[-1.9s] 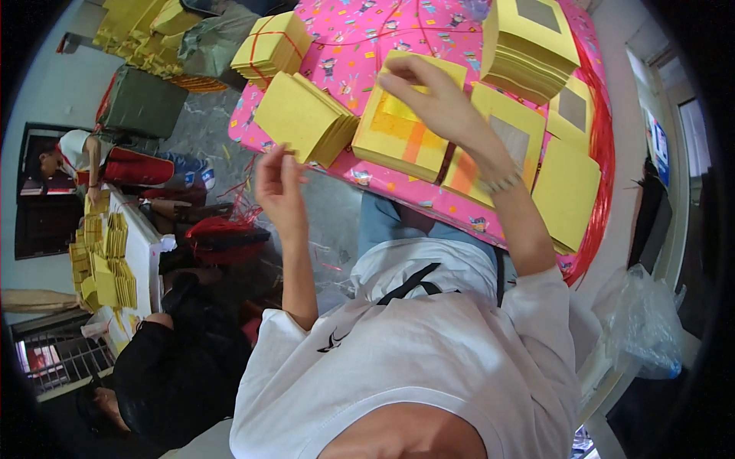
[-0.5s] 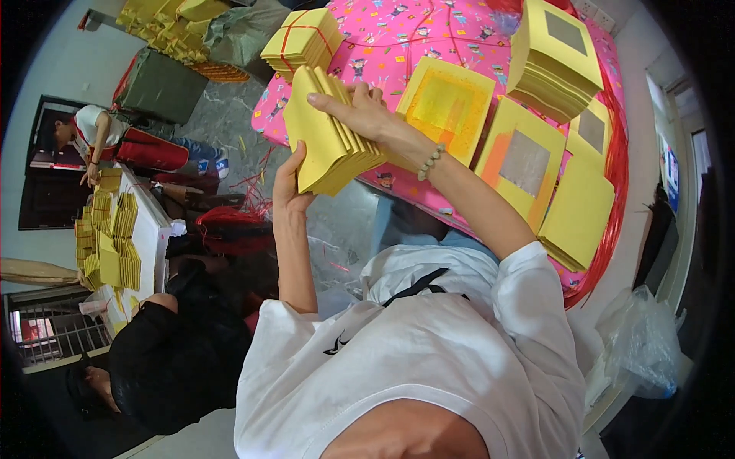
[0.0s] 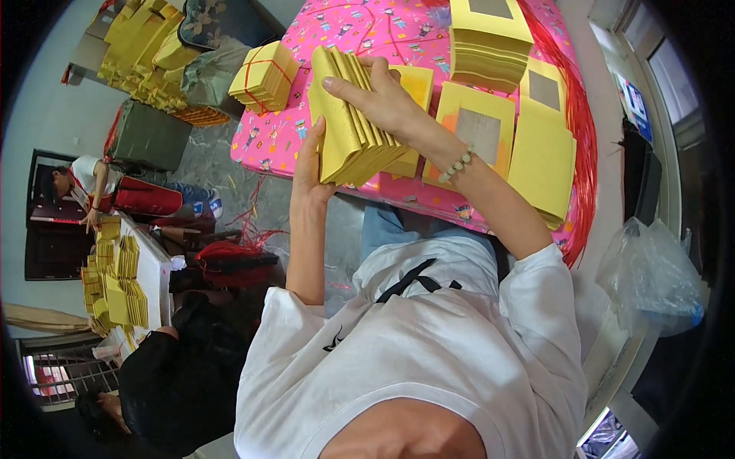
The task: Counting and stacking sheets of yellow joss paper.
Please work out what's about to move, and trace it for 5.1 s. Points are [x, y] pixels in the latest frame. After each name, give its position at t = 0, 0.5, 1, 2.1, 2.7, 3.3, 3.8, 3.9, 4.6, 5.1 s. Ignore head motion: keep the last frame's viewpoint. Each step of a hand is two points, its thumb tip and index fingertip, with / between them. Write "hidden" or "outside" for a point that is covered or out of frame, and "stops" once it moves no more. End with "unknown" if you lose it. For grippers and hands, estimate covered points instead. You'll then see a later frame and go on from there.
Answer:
stack of folded yellow joss paper: [354, 117] [353, 111] [370, 111] [401, 99] [524, 106] [524, 162] [517, 177] [533, 152] [543, 155] [549, 169]
left hand: [317, 120]/[340, 114] [312, 127]/[341, 115] [326, 125]/[356, 113] [368, 98]/[389, 98] [516, 98]/[491, 88] [469, 48]/[452, 19] [504, 145]/[508, 120] [507, 127]/[509, 124] [529, 155]/[532, 160] [539, 175]/[521, 151]
right hand: [327, 83]/[368, 66] [392, 74]/[390, 68] [402, 91]/[400, 79] [449, 80]/[429, 80] [562, 103]/[541, 92] [545, 143]/[528, 113] [539, 137]/[525, 112] [572, 98]/[557, 79] [558, 135]/[560, 116] [567, 150]/[571, 138]

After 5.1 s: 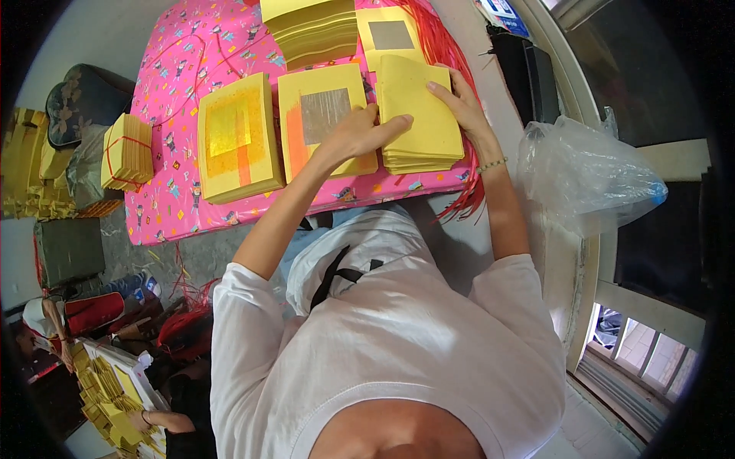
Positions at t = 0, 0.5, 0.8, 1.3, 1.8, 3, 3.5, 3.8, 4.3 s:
left hand: [407, 123]/[383, 107] [406, 108]/[396, 95] [407, 113]/[401, 101] [386, 78]/[402, 90] [367, 33]/[391, 57] [383, 34]/[401, 57] [294, 91]/[302, 85] [249, 184]/[240, 162] [246, 189]/[237, 172]
right hand: [430, 84]/[433, 69] [441, 83]/[435, 75] [464, 105]/[434, 99] [482, 120]/[462, 106] [408, 193]/[411, 187] [395, 190]/[398, 185] [338, 195]/[336, 187] [286, 181]/[282, 165] [273, 173]/[278, 168]

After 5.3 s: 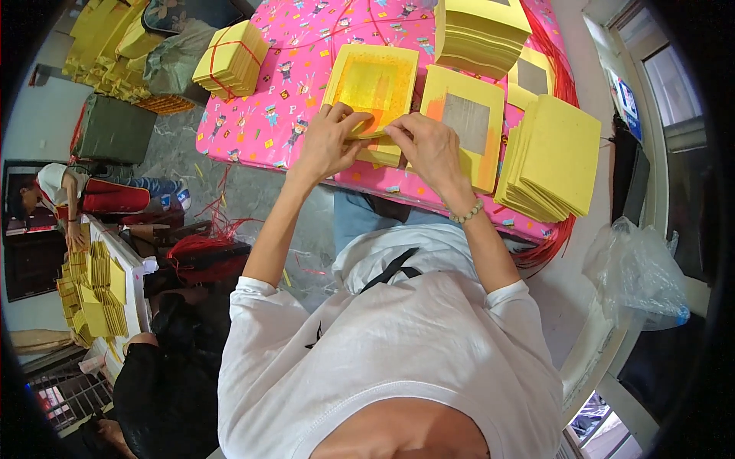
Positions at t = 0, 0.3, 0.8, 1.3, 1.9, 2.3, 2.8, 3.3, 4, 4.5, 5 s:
bunch of gold-foil yellow joss paper sheets: [371, 90] [371, 75] [392, 101] [398, 120] [401, 126] [403, 125] [415, 135] [421, 149] [414, 170] [414, 153] [409, 140]
left hand: [365, 138]/[364, 119] [339, 112]/[344, 98] [362, 113]/[355, 87] [364, 102]/[376, 98] [373, 96]/[388, 102] [377, 98]/[389, 106] [396, 126]/[395, 107] [399, 133]/[400, 117] [396, 149]/[396, 128] [395, 140]/[396, 123] [377, 131]/[373, 113]
right hand: [390, 133]/[399, 130] [390, 117]/[425, 80] [383, 140]/[398, 94] [402, 121]/[408, 99] [413, 111]/[409, 106] [413, 114]/[411, 106] [416, 135]/[419, 115] [442, 133]/[433, 122] [438, 170]/[431, 163] [431, 183]/[424, 176] [440, 186]/[440, 183]

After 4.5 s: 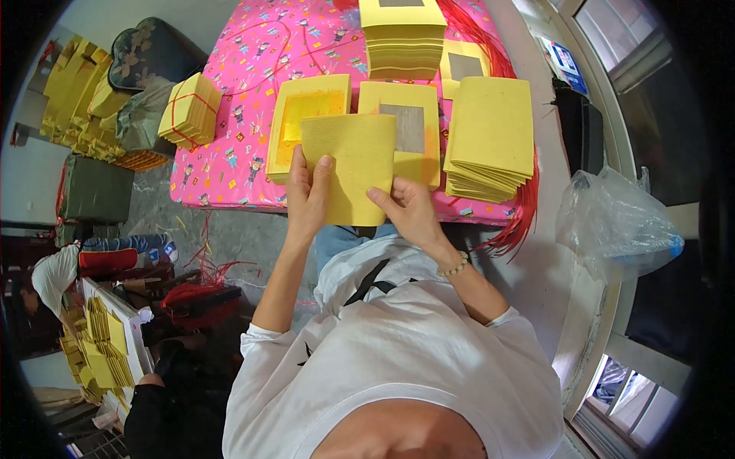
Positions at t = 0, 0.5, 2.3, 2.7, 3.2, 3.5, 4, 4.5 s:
stack of folded yellow joss paper: [490, 131] [490, 131] [490, 131] [490, 131] [483, 181] [492, 184] [484, 178] [487, 180]
bunch of gold-foil yellow joss paper sheets: [349, 166] [342, 155] [482, 131] [480, 133] [491, 129] [500, 135] [493, 125] [497, 126]
left hand: [328, 158]/[328, 143] [310, 154]/[307, 139] [462, 113]/[448, 108] [460, 113]/[440, 96] [466, 112]/[459, 108] [475, 112]/[470, 110] [447, 93]/[464, 94] [452, 99]/[469, 100]
right hand: [372, 190]/[366, 186] [381, 191]/[383, 188] [509, 113]/[508, 106] [517, 115]/[533, 95] [523, 151]/[514, 137] [523, 157]/[515, 139] [529, 147]/[519, 127] [521, 158]/[517, 141]

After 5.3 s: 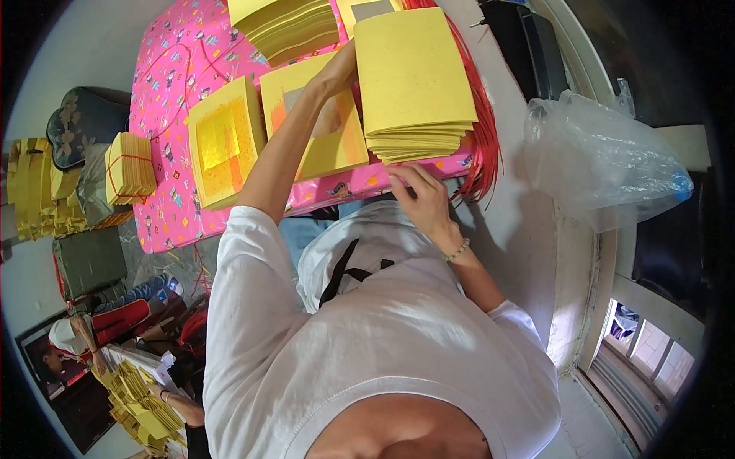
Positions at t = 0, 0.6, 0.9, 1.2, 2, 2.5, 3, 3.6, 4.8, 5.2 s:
stack of folded yellow joss paper: [417, 138] [418, 129] [409, 134] [412, 135] [403, 135] [399, 134] [400, 127] [419, 129] stops
bunch of gold-foil yellow joss paper sheets: [413, 69] [415, 64] [405, 67] [412, 64] [403, 65] [397, 66] [395, 59] [420, 60] [416, 59] [423, 61]
left hand: [371, 31]/[384, 35] [374, 32]/[384, 36] [371, 30]/[382, 43] [377, 32]/[386, 51] [379, 37]/[387, 53] [361, 16]/[380, 31] [317, 70]/[353, 66] [343, 78]/[379, 71] [354, 72]/[385, 77] [355, 66]/[392, 67]
right hand: [395, 179]/[395, 171] [391, 161]/[391, 160] [401, 181]/[400, 176] [403, 170]/[403, 165] [389, 169]/[387, 162] [406, 176]/[408, 171] [470, 88]/[456, 67] [451, 89]/[443, 66] unknown

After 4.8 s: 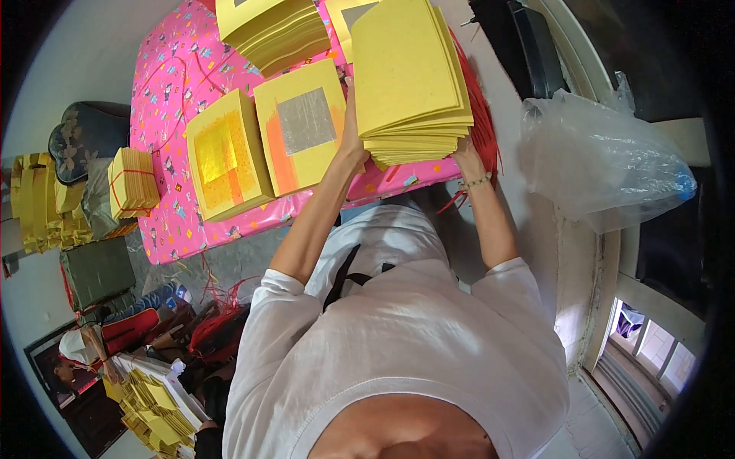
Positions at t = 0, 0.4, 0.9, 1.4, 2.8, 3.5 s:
red plastic tying string: hidden hidden hidden hidden [462, 69] [474, 15]
left hand: [346, 79]/[379, 81] [346, 73]/[385, 71] [340, 64]/[368, 52] [345, 65]/[376, 52] [304, 51]/[319, 33] [435, 8]/outside

